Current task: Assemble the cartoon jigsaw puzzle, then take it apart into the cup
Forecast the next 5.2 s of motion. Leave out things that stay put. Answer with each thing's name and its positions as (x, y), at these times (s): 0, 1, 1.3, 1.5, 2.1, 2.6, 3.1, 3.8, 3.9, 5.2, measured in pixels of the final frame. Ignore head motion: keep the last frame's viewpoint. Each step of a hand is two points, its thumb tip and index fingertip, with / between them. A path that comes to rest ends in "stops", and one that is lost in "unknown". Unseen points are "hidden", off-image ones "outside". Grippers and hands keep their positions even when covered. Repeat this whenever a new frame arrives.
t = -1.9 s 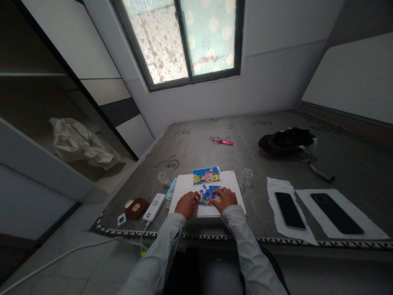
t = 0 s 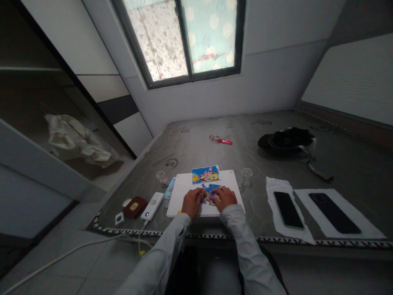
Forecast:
left hand: (205, 195)/(204, 191) (200, 196)/(203, 189) (207, 199)/(206, 192) (207, 200)/(206, 193) (213, 210)/(211, 196) (212, 208)/(211, 197) (212, 207)/(212, 198) (212, 205)/(212, 199) (212, 205)/(212, 199) (215, 209)/(215, 202)
right hand: (212, 197)/(212, 193) (218, 194)/(215, 188) (222, 192)/(222, 187) (220, 190)/(221, 188) (221, 209)/(221, 191) (222, 205)/(221, 193) (221, 204)/(221, 194) (220, 205)/(219, 197) (220, 204)/(219, 197) (218, 202)/(218, 195)

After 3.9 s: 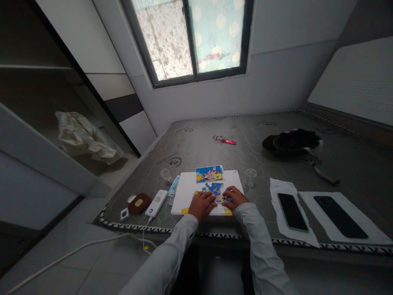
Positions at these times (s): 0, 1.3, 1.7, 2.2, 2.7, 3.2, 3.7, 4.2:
left hand: (216, 204)/(216, 198) (218, 208)/(219, 201) (218, 206)/(218, 198) (217, 200)/(215, 194) (213, 191)/(213, 190) (213, 191)/(213, 191) (214, 190)/(215, 191) (213, 187)/(213, 187)
right hand: (223, 204)/(222, 196) (221, 202)/(222, 195) (222, 198)/(222, 195) (224, 193)/(225, 192) (224, 192)/(224, 189) (222, 196)/(220, 184) (225, 189)/(226, 187) (227, 188)/(230, 190)

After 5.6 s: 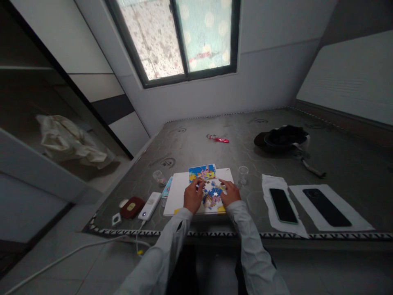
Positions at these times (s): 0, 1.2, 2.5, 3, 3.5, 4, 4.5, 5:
left hand: (203, 183)/(205, 184) (209, 187)/(208, 186) (197, 189)/(195, 187) (221, 205)/(218, 195) (218, 197)/(216, 193) (213, 191)/(211, 190) (213, 189)/(211, 189) (206, 187)/(205, 187)
right hand: (222, 192)/(218, 180) (213, 189)/(214, 190) (215, 189)/(217, 189) (226, 189)/(230, 190) (223, 191)/(226, 191) (216, 187)/(217, 185) stops

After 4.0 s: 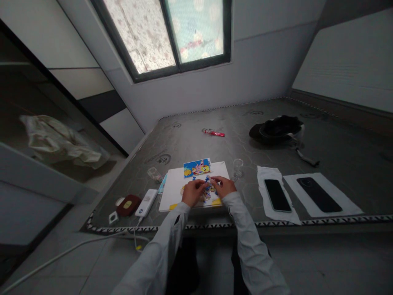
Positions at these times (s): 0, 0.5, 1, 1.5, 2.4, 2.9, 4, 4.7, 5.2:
left hand: (208, 185)/(206, 184) (207, 183)/(205, 183) (200, 181)/(199, 181) (200, 185)/(199, 182) (205, 201)/(203, 194) (204, 189)/(206, 184) (206, 188)/(204, 183) (204, 187)/(201, 185) (209, 185)/(207, 179)
right hand: (211, 181)/(211, 179) (209, 179)/(209, 180) (211, 179)/(213, 180) (210, 183)/(211, 181) (208, 193)/(211, 190) (207, 190)/(208, 185) (208, 189)/(211, 186) (209, 187)/(212, 187) (219, 184)/(220, 181)

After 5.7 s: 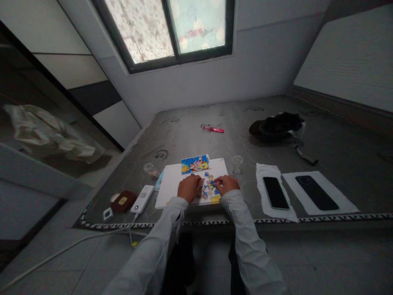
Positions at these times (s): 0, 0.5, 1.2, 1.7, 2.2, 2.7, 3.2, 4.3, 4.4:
left hand: (203, 183)/(200, 181) (207, 178)/(206, 172) (207, 178)/(205, 172) (207, 178)/(206, 179) (202, 178)/(202, 177) (194, 188)/(195, 188) (185, 192)/(186, 183) (195, 187)/(186, 177) (201, 195)/(188, 180)

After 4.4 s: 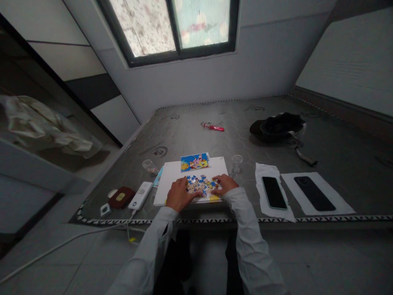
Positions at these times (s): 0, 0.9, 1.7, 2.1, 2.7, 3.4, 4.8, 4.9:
left hand: (200, 193)/(188, 178) (193, 191)/(190, 180) (192, 184)/(189, 185) (195, 182)/(193, 182) (190, 180)/(189, 179) (172, 226)/(176, 224) (166, 223)/(170, 224) (166, 223)/(170, 224)
right hand: (211, 189)/(213, 180) (208, 186)/(210, 181) (210, 190)/(208, 182) (210, 190)/(208, 182) (211, 189)/(209, 181) (213, 188)/(212, 184) (204, 187)/(204, 186) (203, 186)/(202, 185)

